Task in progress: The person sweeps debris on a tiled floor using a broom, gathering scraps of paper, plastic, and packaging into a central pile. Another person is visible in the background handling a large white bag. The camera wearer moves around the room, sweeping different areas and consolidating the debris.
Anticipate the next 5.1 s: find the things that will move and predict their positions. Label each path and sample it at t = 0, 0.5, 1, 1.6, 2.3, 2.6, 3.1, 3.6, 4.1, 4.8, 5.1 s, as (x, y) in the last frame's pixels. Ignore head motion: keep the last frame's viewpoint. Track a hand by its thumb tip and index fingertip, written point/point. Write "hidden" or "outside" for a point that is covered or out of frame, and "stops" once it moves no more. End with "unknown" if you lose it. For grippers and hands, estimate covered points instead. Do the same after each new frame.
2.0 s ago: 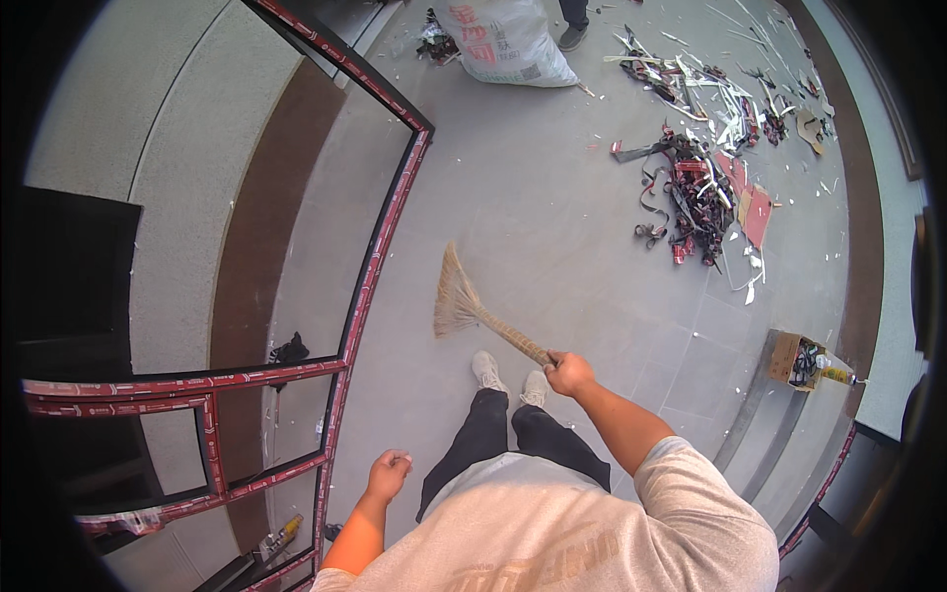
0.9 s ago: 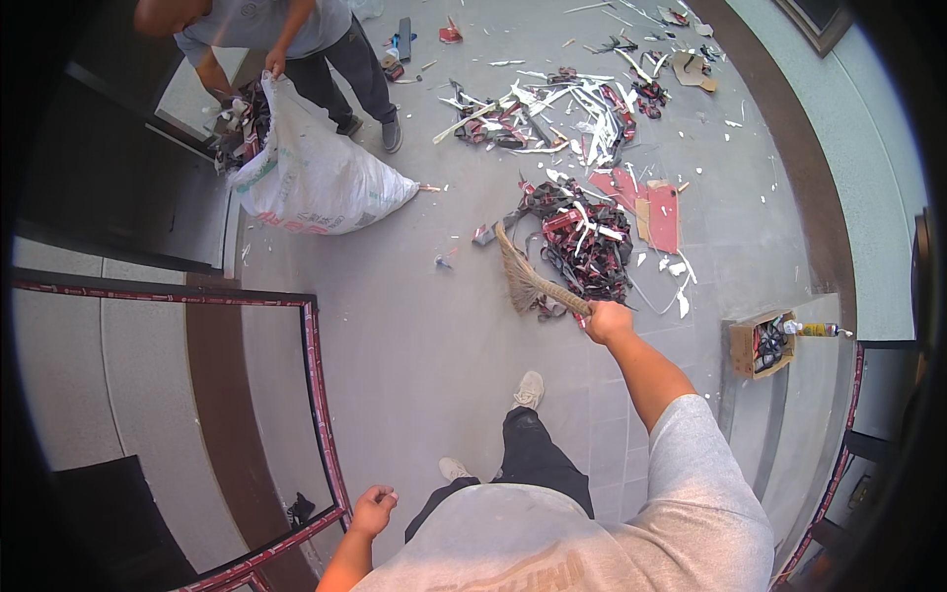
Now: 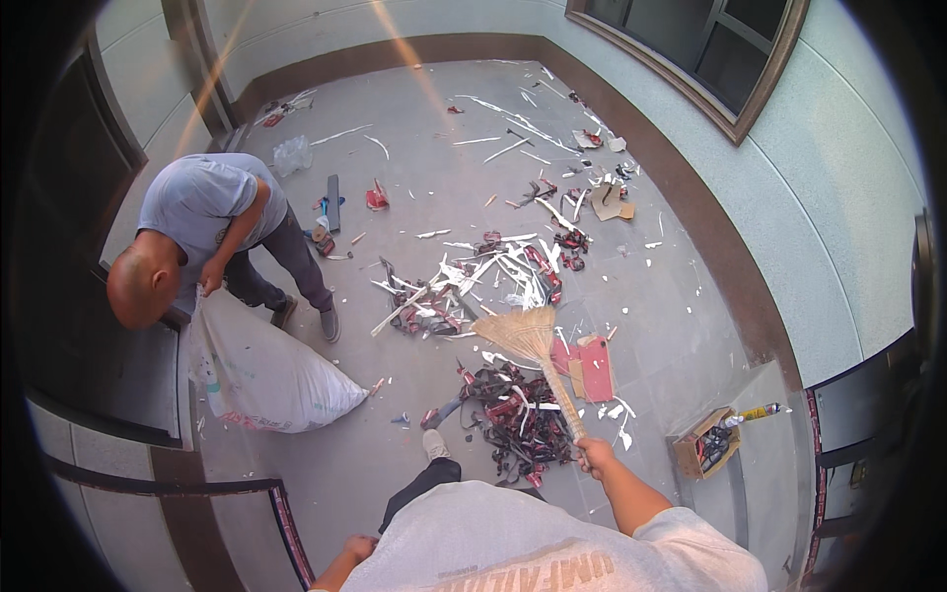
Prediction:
straw hand broom: (546, 363) (630, 378) (596, 191) (492, 97) (411, 55) (382, 51) (343, 46) (294, 50) (270, 74) (205, 96) (188, 114)
left hand: (372, 537)/(373, 530) (381, 316)/(380, 322) (398, 256)/(395, 262) (432, 125)/(428, 131) (372, 122)/(371, 129) (380, 132)/(382, 135) (347, 49)/(346, 54) (321, 99)/(323, 103) (270, 97)/(270, 101) (260, 118)/(262, 121) (241, 124)/(242, 126)
right hand: (578, 447)/(578, 449) (596, 409)/(596, 410) (587, 213)/(588, 215) (512, 116)/(511, 120) (452, 55)/(452, 57) (418, 46)/(419, 48) (377, 40)/(377, 42) (326, 40)/(328, 42) (293, 60)/(296, 62) (225, 86)/(226, 87) (202, 108)/(203, 109)

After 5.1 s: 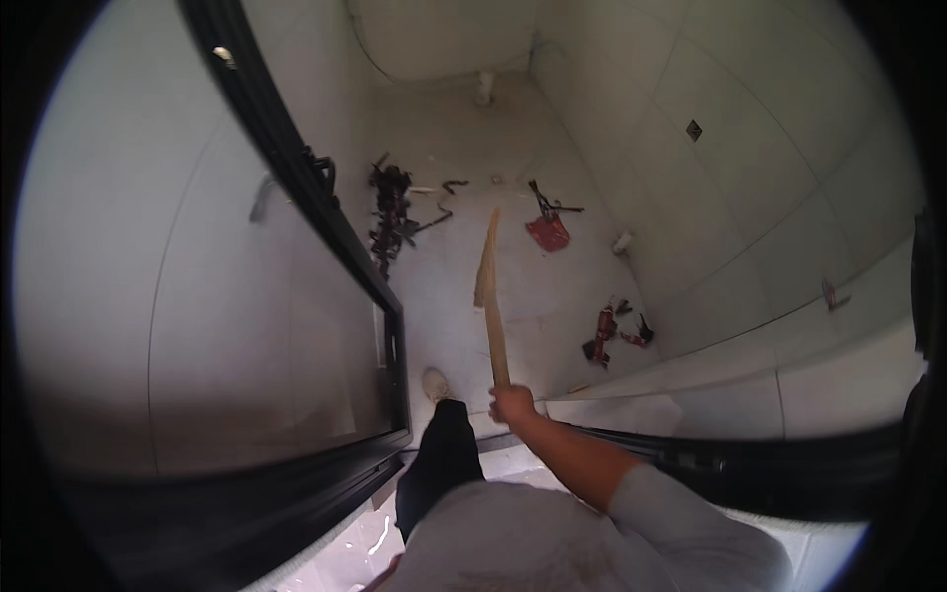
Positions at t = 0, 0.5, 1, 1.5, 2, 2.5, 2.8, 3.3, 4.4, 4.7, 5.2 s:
straw hand broom: (491, 306) (556, 230) (589, 177) (518, 216) (541, 193) (569, 195) (562, 205) (526, 244) (440, 110) (416, 141) (488, 245)
red wrapper with black strips: (547, 231) (547, 231) (547, 231) (534, 216) (532, 210) (524, 231) (519, 211) (447, 378) stops
large tangle of black and red tape: (389, 212) (389, 212) (389, 212) (389, 212) (389, 212) (389, 212) (389, 212) (389, 212) (389, 212) (396, 215) (474, 342)
left hand: (409, 547)/(411, 544) (411, 340)/(415, 339) (434, 399)/(435, 402) (488, 331)/(486, 337) (506, 398)/(508, 403) (611, 346)/(613, 354) (607, 296)/(607, 304) (580, 343)/(578, 347) (625, 337)/(626, 336) (622, 254)/(624, 264) (600, 229)/(603, 236)
right hand: (493, 391)/(495, 394) (546, 280)/(547, 289) (597, 205)/(598, 208) (545, 237)/(547, 243) (595, 208)/(590, 206) (604, 224)/(607, 227) (607, 218)/(602, 222) (592, 217)/(569, 221) (480, 108)/(476, 109) (451, 138)/(450, 140) (525, 198)/(517, 209)

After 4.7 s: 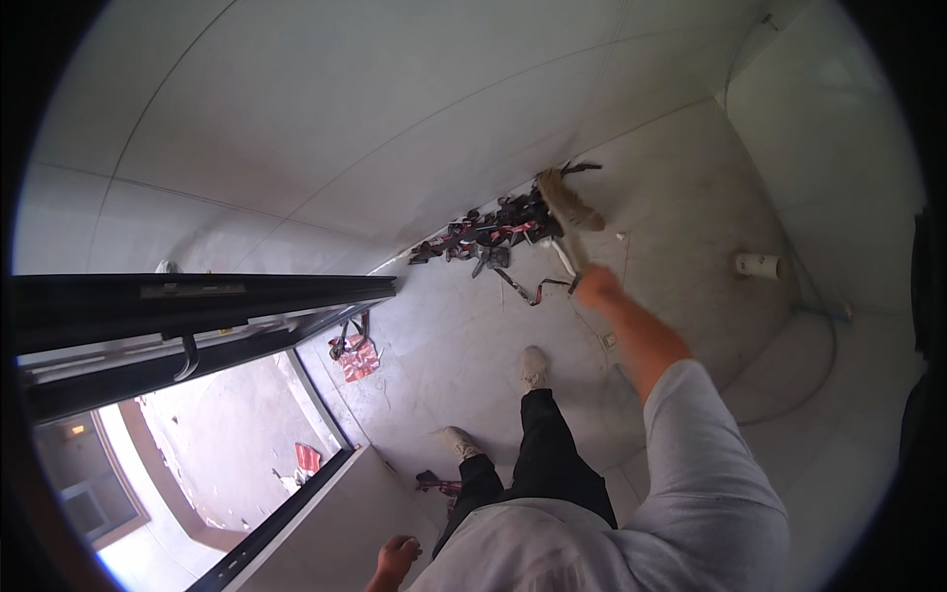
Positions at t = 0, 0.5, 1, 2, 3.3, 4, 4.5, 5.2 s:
straw hand broom: (570, 234) (380, 423) (610, 333) (438, 276) (354, 402) (265, 462) (356, 512) (410, 513)
red wrapper with black strips: (358, 355) (358, 355) (358, 355) (358, 355) (358, 355) (220, 425) stops
large tangle of black and red tape: (496, 229) (345, 397) (331, 404) (331, 404) (331, 404) (267, 454) stops
crumpled red and black tape scrap: (436, 484) (436, 484) (436, 484) (436, 484) (436, 484) (436, 484) (436, 484) (417, 482)
long thin white strip: (419, 247) (419, 247) (419, 247) (381, 266) (392, 375) (218, 450) (225, 447) (225, 447)
left hand: (412, 543)/(412, 541) (408, 538)/(412, 536) (412, 572)/(416, 573) (467, 574)/(472, 573) (398, 550)/(405, 548) (417, 561)/(422, 562) (425, 544)/(433, 541) (619, 521)/(628, 518)
right hand: (588, 292)/(593, 285) (459, 453)/(455, 439) (616, 395)/(621, 384) (494, 303)/(496, 293) (370, 430)/(373, 426) (299, 467)/(301, 467) (350, 479)/(348, 475) (417, 490)/(417, 485)

